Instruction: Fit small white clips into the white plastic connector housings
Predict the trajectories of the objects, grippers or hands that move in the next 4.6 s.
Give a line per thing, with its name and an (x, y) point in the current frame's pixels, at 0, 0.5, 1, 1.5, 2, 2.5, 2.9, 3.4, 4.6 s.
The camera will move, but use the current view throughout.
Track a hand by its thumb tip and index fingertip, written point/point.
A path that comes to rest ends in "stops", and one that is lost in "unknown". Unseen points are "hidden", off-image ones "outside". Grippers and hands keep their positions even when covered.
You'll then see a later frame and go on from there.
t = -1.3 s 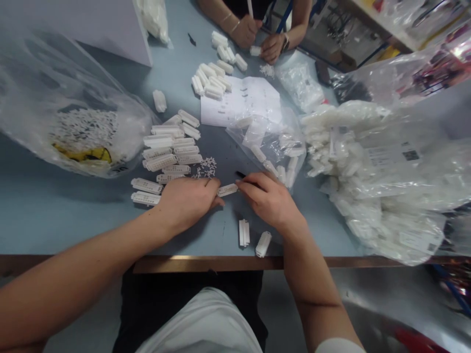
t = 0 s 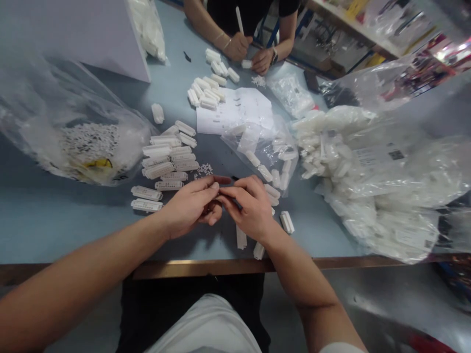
left hand: (221, 184)/(231, 183) (222, 184)/(230, 180) (220, 206)/(212, 197) (222, 203)/(212, 200) (222, 203)/(211, 201) (221, 202)/(210, 199) (222, 175)/(220, 185) (204, 166)/(218, 175) (222, 200)/(220, 186)
right hand: (222, 195)/(219, 191) (226, 193)/(224, 197) (235, 192)/(231, 194) (235, 193)/(233, 194) (233, 200)/(230, 197) (234, 201)/(229, 197) (242, 190)/(231, 183) (216, 205)/(210, 203) (249, 187)/(237, 183)

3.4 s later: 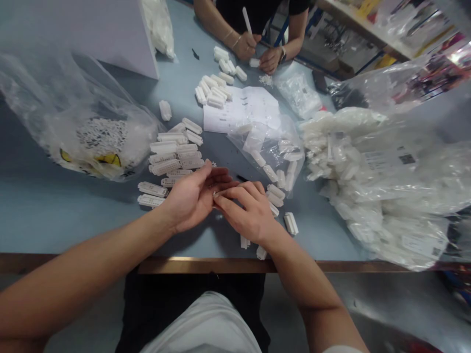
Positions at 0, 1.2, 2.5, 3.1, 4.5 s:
left hand: (210, 163)/(224, 173) (227, 198)/(225, 184) (224, 195)/(219, 193) (222, 194)/(218, 190) (226, 197)/(220, 193)
right hand: (221, 203)/(215, 201) (254, 186)/(242, 181) (237, 194)/(234, 191) (251, 203)/(250, 203) (237, 191)/(233, 194)

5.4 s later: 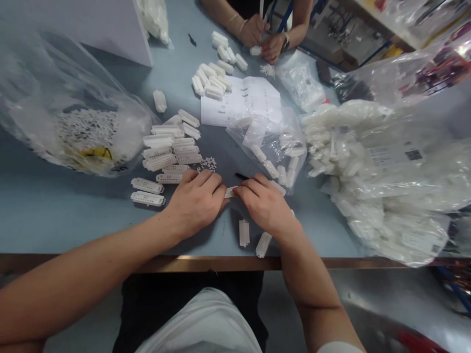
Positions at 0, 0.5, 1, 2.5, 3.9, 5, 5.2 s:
black tweezers: (242, 176) (241, 177) (243, 180) (258, 165) (258, 176) (251, 185) (249, 186)
left hand: (228, 195)/(220, 192) (228, 195)/(220, 191) (231, 196)/(225, 188) (224, 193)/(220, 186) (226, 195)/(227, 181) (227, 195)/(225, 186) (228, 194)/(224, 186)
right hand: (239, 193)/(236, 198) (239, 192)/(235, 197) (241, 191)/(236, 181) (259, 171)/(256, 169) (247, 177)/(248, 178) (242, 186)/(240, 185) (241, 187)/(240, 186)

